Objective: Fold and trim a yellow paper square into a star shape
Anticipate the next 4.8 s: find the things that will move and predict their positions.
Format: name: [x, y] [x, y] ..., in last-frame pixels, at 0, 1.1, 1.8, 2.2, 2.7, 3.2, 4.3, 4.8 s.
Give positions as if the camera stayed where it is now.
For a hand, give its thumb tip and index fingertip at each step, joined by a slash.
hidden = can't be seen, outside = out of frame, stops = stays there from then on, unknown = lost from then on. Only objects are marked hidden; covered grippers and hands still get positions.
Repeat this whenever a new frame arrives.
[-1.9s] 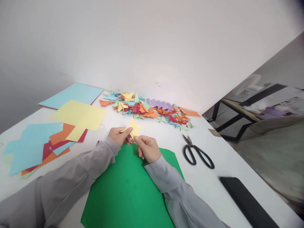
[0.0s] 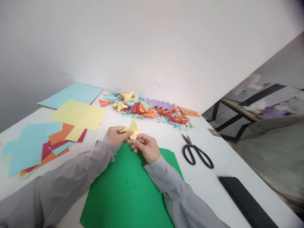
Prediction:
folded yellow paper star: [133, 129] [135, 133] [132, 128] [130, 124] [128, 122] [125, 114] [130, 115] [131, 116]
black scissors: [193, 150] [193, 150] [187, 145] [166, 127] [153, 139] [150, 141] [143, 141] [142, 141]
left hand: [134, 132]/[132, 132] [137, 136]/[134, 135] [135, 132]/[132, 132] [132, 127]/[128, 128] [130, 123]/[127, 124] [126, 117]/[123, 119] [132, 118]/[130, 120] [132, 118]/[131, 120]
right hand: [131, 141]/[133, 139] [145, 143]/[145, 141] [188, 149]/[191, 146] [169, 131]/[163, 125] [159, 132]/[141, 134] [151, 135]/[137, 134] [137, 139]/[132, 138] [136, 140]/[135, 150]

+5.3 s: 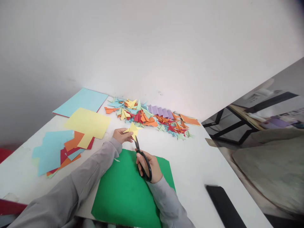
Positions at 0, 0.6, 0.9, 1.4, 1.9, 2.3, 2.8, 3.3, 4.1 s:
right hand: [137, 154]/[136, 161] [137, 154]/[135, 159] [137, 154]/[137, 162] [136, 154]/[135, 160] [136, 154]/[133, 151] stops

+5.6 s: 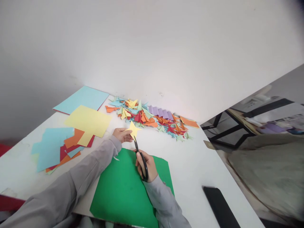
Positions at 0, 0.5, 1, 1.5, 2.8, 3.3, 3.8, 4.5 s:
black scissors: [140, 157] [141, 157] [140, 156] [140, 157] hidden [140, 156] [140, 156] [157, 156]

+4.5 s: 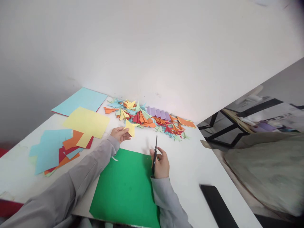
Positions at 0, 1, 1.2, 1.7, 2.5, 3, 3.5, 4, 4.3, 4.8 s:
folded yellow paper star: [131, 128] [134, 133] [134, 133] [136, 135] [138, 141] [140, 142] [140, 142] [140, 142] [137, 138] [142, 142]
black scissors: [155, 156] [174, 161] stops
left hand: [130, 129]/[130, 130] [135, 134]/[133, 134] [135, 134]/[134, 135] [136, 137]/[135, 138] [136, 141]/[133, 137] [139, 143]/[138, 144] [136, 135]/[136, 141] [138, 142]/[136, 141] [136, 138]/[134, 138] [137, 140]/[136, 135]
right hand: [151, 151]/[156, 147] [141, 143]/[142, 138] [141, 137]/[140, 139] [136, 139]/[137, 145] [137, 143]/[141, 131] [138, 145]/[139, 134] [137, 144]/[141, 133] [136, 145]/[141, 134] [144, 137]/[142, 139] [140, 140]/[140, 143]

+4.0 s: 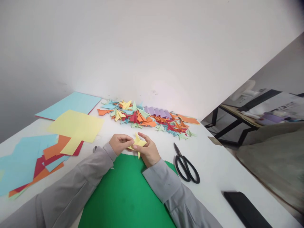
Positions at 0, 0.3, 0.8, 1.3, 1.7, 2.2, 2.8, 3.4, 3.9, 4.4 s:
left hand: [136, 141]/[134, 142] [133, 137]/[131, 138] [135, 140]/[133, 135] [138, 148]/[139, 143] [138, 149]/[139, 144] [139, 148]/[140, 146] [136, 142]/[134, 143] [137, 141]/[130, 141] stops
right hand: [134, 146]/[139, 133] [143, 136]/[140, 138] [138, 139]/[139, 144] [140, 139]/[140, 143] [139, 139]/[139, 141] [138, 140]/[139, 145] [137, 144]/[136, 140] [136, 146]/[135, 139] stops

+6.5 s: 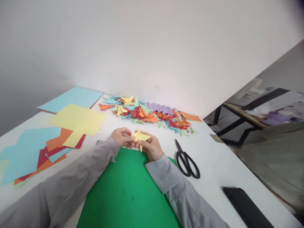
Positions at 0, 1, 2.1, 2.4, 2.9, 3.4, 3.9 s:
right hand: [137, 141]/[135, 132] [137, 141]/[137, 129] [137, 139]/[136, 143] [136, 142]/[135, 146] [138, 140]/[138, 145] [139, 140]/[138, 145] [140, 140]/[142, 145]

